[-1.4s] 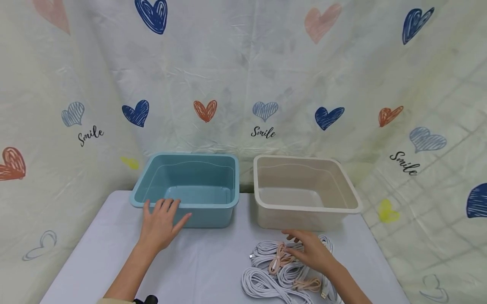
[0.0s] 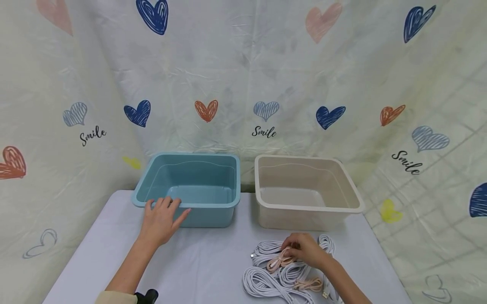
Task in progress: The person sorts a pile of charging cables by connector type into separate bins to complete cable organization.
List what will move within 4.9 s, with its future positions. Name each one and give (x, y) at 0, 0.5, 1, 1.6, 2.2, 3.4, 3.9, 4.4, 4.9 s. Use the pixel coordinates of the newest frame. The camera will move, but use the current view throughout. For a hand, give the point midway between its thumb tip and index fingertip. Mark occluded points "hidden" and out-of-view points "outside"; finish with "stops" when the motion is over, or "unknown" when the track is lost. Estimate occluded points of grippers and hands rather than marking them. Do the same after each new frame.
small pink coiled cable: (279, 260) (279, 256) (276, 248) (262, 229) (251, 206) (233, 176) (217, 165) (198, 188) (198, 188)
right hand: (289, 253) (289, 249) (286, 245) (276, 227) (265, 205) (246, 178) (230, 167) (218, 162) (226, 169)

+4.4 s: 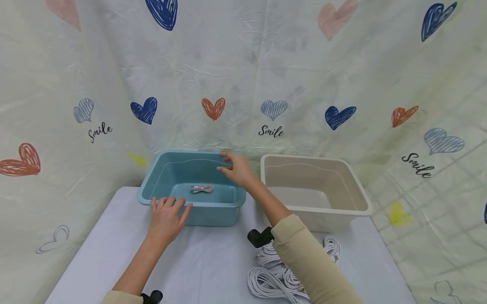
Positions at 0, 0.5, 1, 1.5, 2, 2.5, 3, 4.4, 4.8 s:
small pink coiled cable: (297, 262) (297, 262) (297, 262) (297, 262) (297, 262) (297, 262) (297, 260) (294, 242) (291, 240)
right hand: (224, 161) (233, 169) (249, 181) (262, 203) (277, 224) (294, 243) (301, 255) (297, 238) (293, 236)

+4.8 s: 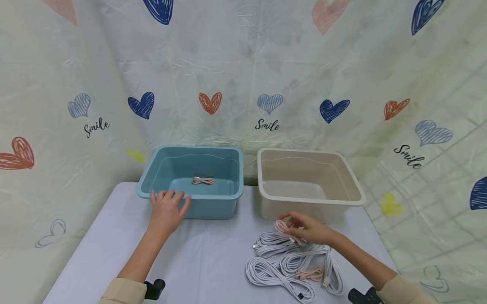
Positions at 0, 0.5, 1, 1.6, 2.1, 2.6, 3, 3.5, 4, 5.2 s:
small pink coiled cable: (287, 230) (276, 218) (258, 201) (235, 178) (227, 166) (218, 155) (212, 189) stops
right hand: (289, 227) (279, 217) (260, 200) (237, 176) (229, 163) (220, 150) (223, 151) (228, 156) (240, 171) (285, 232)

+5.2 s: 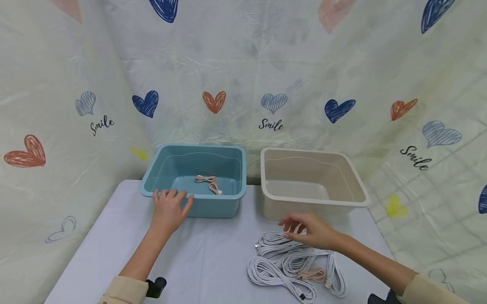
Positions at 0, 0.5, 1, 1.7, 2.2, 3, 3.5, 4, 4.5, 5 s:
small pink coiled cable: (311, 275) (311, 275) (310, 275) (311, 277) (313, 269) (304, 250) (299, 241) (286, 221) (268, 205) (247, 189)
right hand: (288, 232) (300, 262) (311, 274) (311, 275) (310, 266) (299, 245) (294, 236) (283, 218) (264, 201) (245, 185)

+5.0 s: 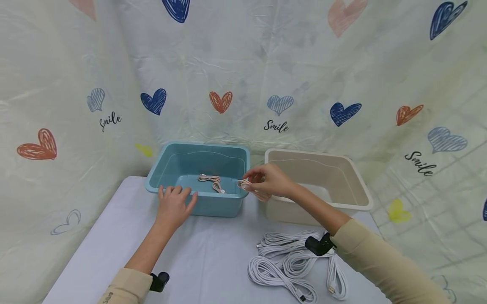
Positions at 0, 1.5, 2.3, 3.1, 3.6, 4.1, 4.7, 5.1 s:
small pink coiled cable: (252, 188) (227, 161) (230, 187) stops
left hand: (199, 194) (199, 194) (199, 191) (216, 188) (239, 186) (259, 187) (271, 189) (276, 189)
right hand: (250, 185) (226, 153) (241, 160) (261, 180) (278, 196) (293, 216) (307, 239) (311, 250)

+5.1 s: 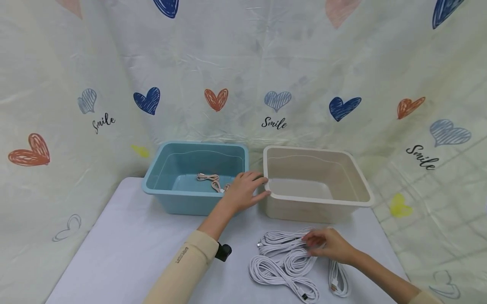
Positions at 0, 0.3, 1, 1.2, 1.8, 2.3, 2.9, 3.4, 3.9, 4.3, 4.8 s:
large white coiled cable: (307, 258) (308, 255) (310, 255) (311, 255) (316, 250) (323, 251) (330, 233) (336, 208) (331, 189) (323, 177) (318, 167)
right hand: (312, 250) (314, 257) (314, 258) (314, 258) (312, 248) (314, 242) (322, 222) (329, 196) (325, 178) (319, 165) (317, 156)

